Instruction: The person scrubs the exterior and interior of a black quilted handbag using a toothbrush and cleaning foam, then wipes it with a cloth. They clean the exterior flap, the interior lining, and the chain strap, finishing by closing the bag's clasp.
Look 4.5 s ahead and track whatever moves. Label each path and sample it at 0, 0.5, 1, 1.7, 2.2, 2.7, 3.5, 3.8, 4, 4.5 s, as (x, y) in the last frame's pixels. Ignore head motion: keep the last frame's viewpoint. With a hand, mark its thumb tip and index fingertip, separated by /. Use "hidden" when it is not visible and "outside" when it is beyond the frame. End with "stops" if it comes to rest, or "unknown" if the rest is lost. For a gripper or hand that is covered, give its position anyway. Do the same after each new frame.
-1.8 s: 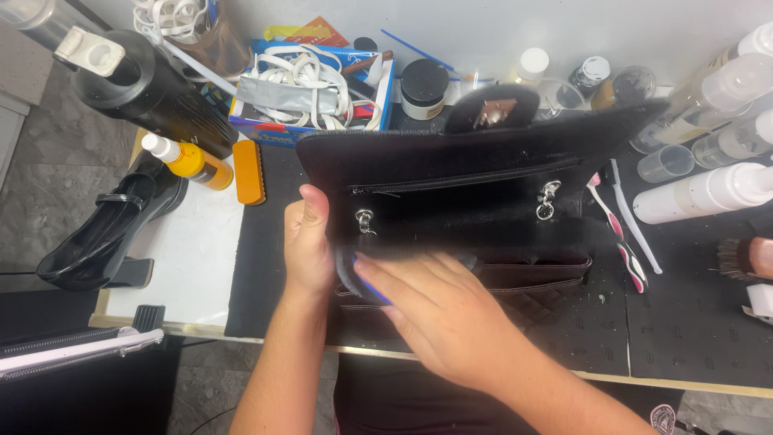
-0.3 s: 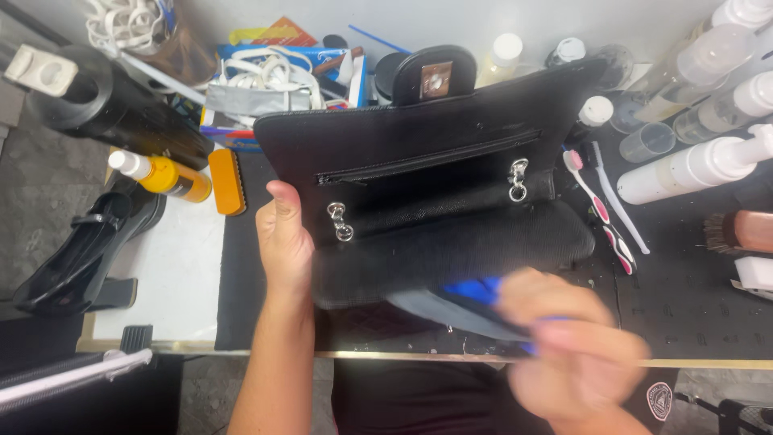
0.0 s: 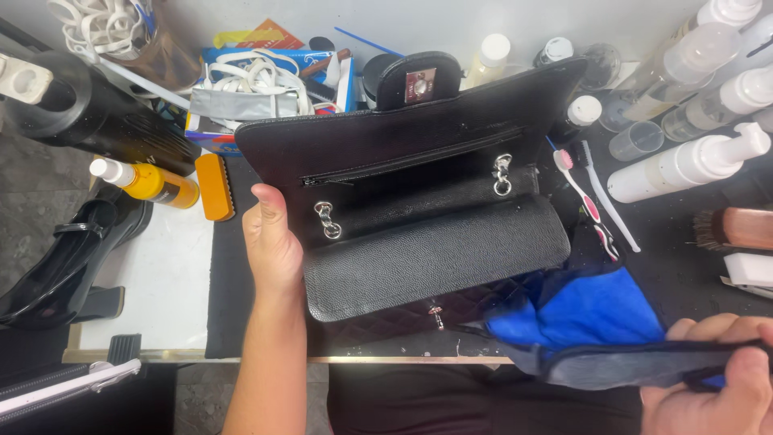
black quilted handbag: (420, 230) (412, 229) (409, 236) (401, 243) (417, 258) (406, 250) (393, 265) (395, 266) (391, 262) (388, 255)
blue and gray cloth: (592, 332) (587, 313) (688, 294) (481, 92) (716, 288) (670, 273) (466, 188) (489, 172) (483, 189) (454, 199)
left hand: (259, 191)/(300, 166) (256, 198)/(306, 171) (262, 224)/(299, 201) (266, 253)/(299, 270) (300, 272)/(303, 231) (252, 271)/(288, 225) (268, 306)/(300, 281) (269, 303)/(304, 284) (264, 297)/(294, 307) (244, 276)/(288, 241)
right hand: (739, 359)/(744, 340) (560, 337)/(616, 266) (677, 299)/(723, 281) (511, 133)/(487, 105) (711, 293)/(739, 287) (650, 282)/(678, 263) (453, 203)/(493, 185) (485, 178)/(508, 156) (485, 191)/(489, 169) (430, 221)/(449, 213)

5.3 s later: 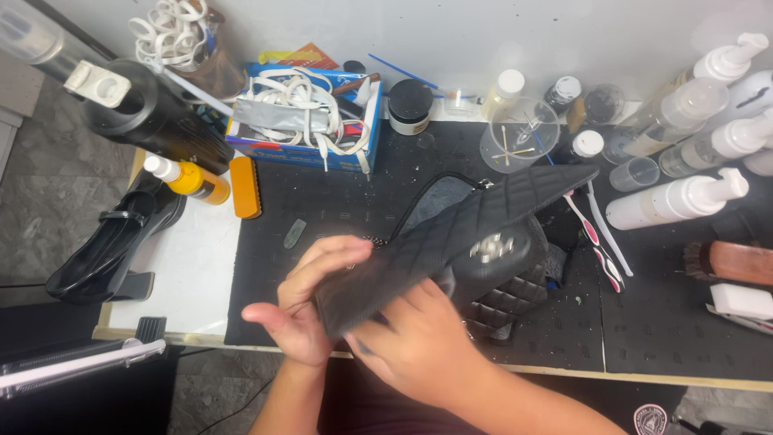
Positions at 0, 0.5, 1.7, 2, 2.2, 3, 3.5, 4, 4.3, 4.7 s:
black quilted handbag: (459, 254) (440, 274) (443, 279) (441, 277) (439, 281) (449, 300) (443, 303) (458, 286) (472, 265) (470, 279)
blue and gray cloth: (437, 284) (695, 329) (657, 325) stops
left hand: (240, 325)/(362, 255) (262, 317)/(349, 286) (290, 280)/(338, 266) (301, 289)/(341, 274) (317, 300)/(348, 283) (363, 318)/(339, 300) (394, 347)/(351, 308) (392, 359)/(320, 322) (487, 333)/(502, 273) (521, 268)/(489, 178)
right hand: (357, 337)/(356, 320) (682, 336)/(700, 342) (441, 339)/(482, 314) (442, 339)/(481, 320) (441, 335)/(474, 314) (460, 351)/(466, 351) (477, 346)/(461, 372) (505, 323)/(487, 272) (512, 313)/(494, 264) (510, 318)/(486, 270)

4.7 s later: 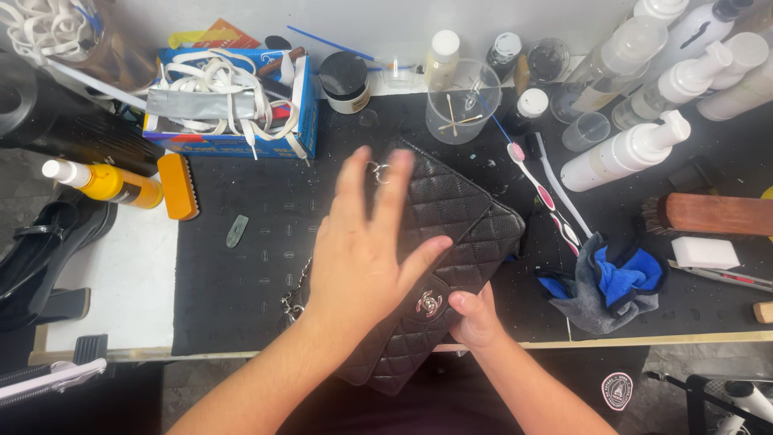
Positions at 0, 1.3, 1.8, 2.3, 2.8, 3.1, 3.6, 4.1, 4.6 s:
black quilted handbag: (417, 260) (343, 319) (409, 277) (422, 255) (423, 242) (421, 250) (481, 237) (391, 283) (387, 279)
small gray plastic sleeve: (237, 231) (237, 231) (237, 231) (237, 231) (237, 231) (235, 230) (231, 227) (252, 295) (384, 330)
left hand: (450, 242)/(400, 147) (262, 224)/(311, 222) (276, 256)/(326, 227) (328, 332)/(340, 307) (471, 303)/(454, 236) (244, 241)/(222, 218) (237, 234)/(234, 225) (271, 300)/(273, 303) (385, 329)/(380, 316)
right hand: (458, 296)/(435, 249) (494, 301)/(439, 253) (508, 247)/(503, 210) (521, 247)/(494, 215) (502, 255)/(499, 216) (506, 264)/(489, 220) (572, 291)/(571, 209) (420, 404)/(404, 384) (425, 329)/(440, 292)

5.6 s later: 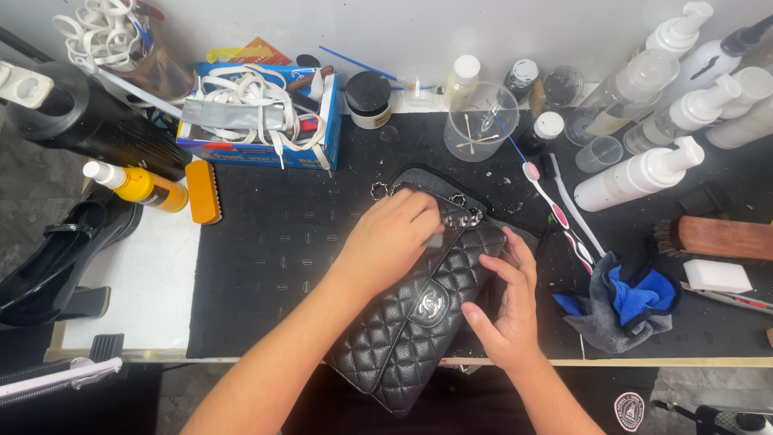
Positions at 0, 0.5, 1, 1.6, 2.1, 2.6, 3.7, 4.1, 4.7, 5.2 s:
black quilted handbag: (413, 302) (406, 295) (406, 299) (410, 302) (411, 304) (410, 305) (390, 276) (387, 267) stops
small gray plastic sleeve: (434, 240) hidden hidden (408, 342) (419, 341) (408, 345) (283, 262) (241, 294) (257, 301) (244, 300)
left hand: (434, 244)/(432, 228) (343, 191)/(333, 189) (364, 230)/(366, 227) (419, 327)/(422, 322) (430, 331)/(422, 324) (410, 329)/(421, 322) (276, 264)/(276, 245) (240, 299)/(238, 286) (250, 313)/(250, 302) (236, 307)/(233, 293)
right hand: (465, 305)/(484, 258) (463, 307)/(481, 259) (472, 294)/(505, 234) (474, 296)/(503, 243) (475, 296)/(503, 243) (474, 296)/(503, 244) (418, 304)/(398, 285) (297, 315)/(271, 304) (269, 301)/(266, 295) (268, 299)/(265, 293)

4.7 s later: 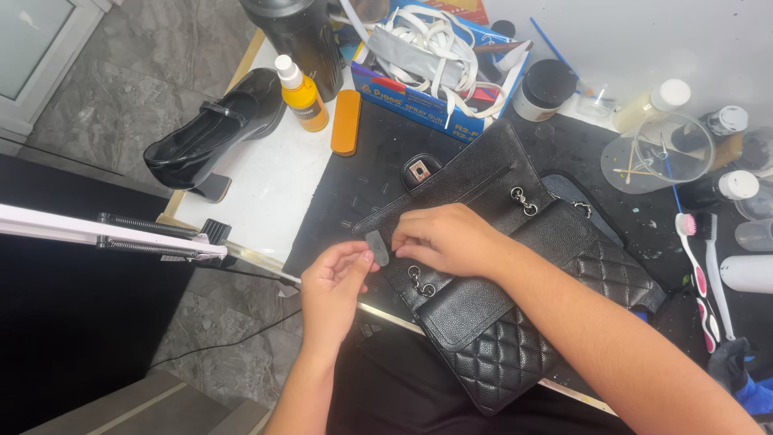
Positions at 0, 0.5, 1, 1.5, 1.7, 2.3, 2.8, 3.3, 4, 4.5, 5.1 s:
small gray plastic sleeve: (377, 248) (380, 243) (385, 248) (391, 252) (391, 249) (402, 237) (396, 239) (387, 246) (385, 262) stops
left hand: (368, 256)/(368, 245) (370, 247)/(372, 232) (381, 244)/(388, 234) (385, 251)/(395, 241) (389, 262)/(383, 242) (410, 266)/(402, 244) (382, 265)/(381, 257) (383, 265)/(379, 262) (375, 262)/(384, 259) (376, 262)/(382, 258) (380, 271)/(383, 253)
right hand: (403, 255)/(400, 247) (401, 252)/(400, 245) (401, 251)/(401, 242) (405, 254)/(402, 243) (411, 255)/(406, 245) (410, 231)/(409, 218) (410, 236)/(405, 230) (406, 241)/(403, 237) (399, 255)/(398, 251) (398, 252)/(390, 249) (393, 256)/(391, 251)

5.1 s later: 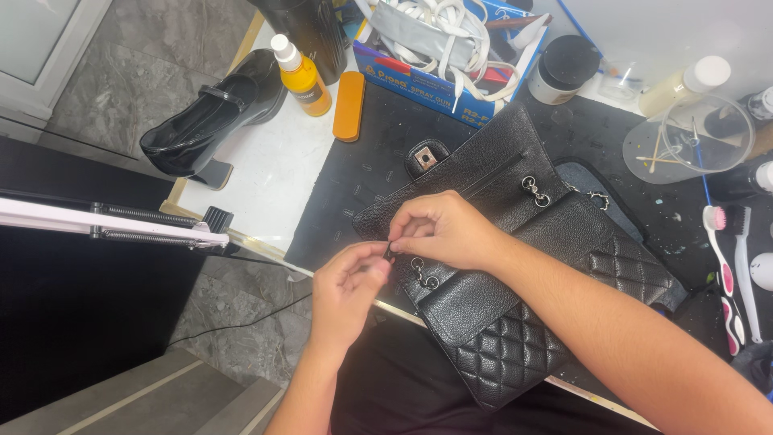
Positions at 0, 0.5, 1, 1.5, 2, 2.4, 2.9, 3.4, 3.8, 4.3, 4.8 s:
left hand: (384, 262)/(387, 244) (372, 250)/(378, 244) (370, 252)/(374, 241) (374, 257)/(374, 247) (382, 259)/(382, 245) (388, 255)/(385, 238) (387, 258)/(362, 229) (370, 257)/(364, 230) (378, 256)/(371, 239) (377, 253)/(366, 249) (378, 254)/(375, 240)
right hand: (398, 247)/(396, 242) (398, 253)/(393, 240) (402, 253)/(391, 239) (397, 250)/(387, 230) (400, 249)/(388, 226) (404, 255)/(393, 236) (400, 253)/(393, 243) (399, 253)/(391, 245) (401, 252)/(392, 244) (408, 246)/(408, 237) (408, 246)/(407, 235)

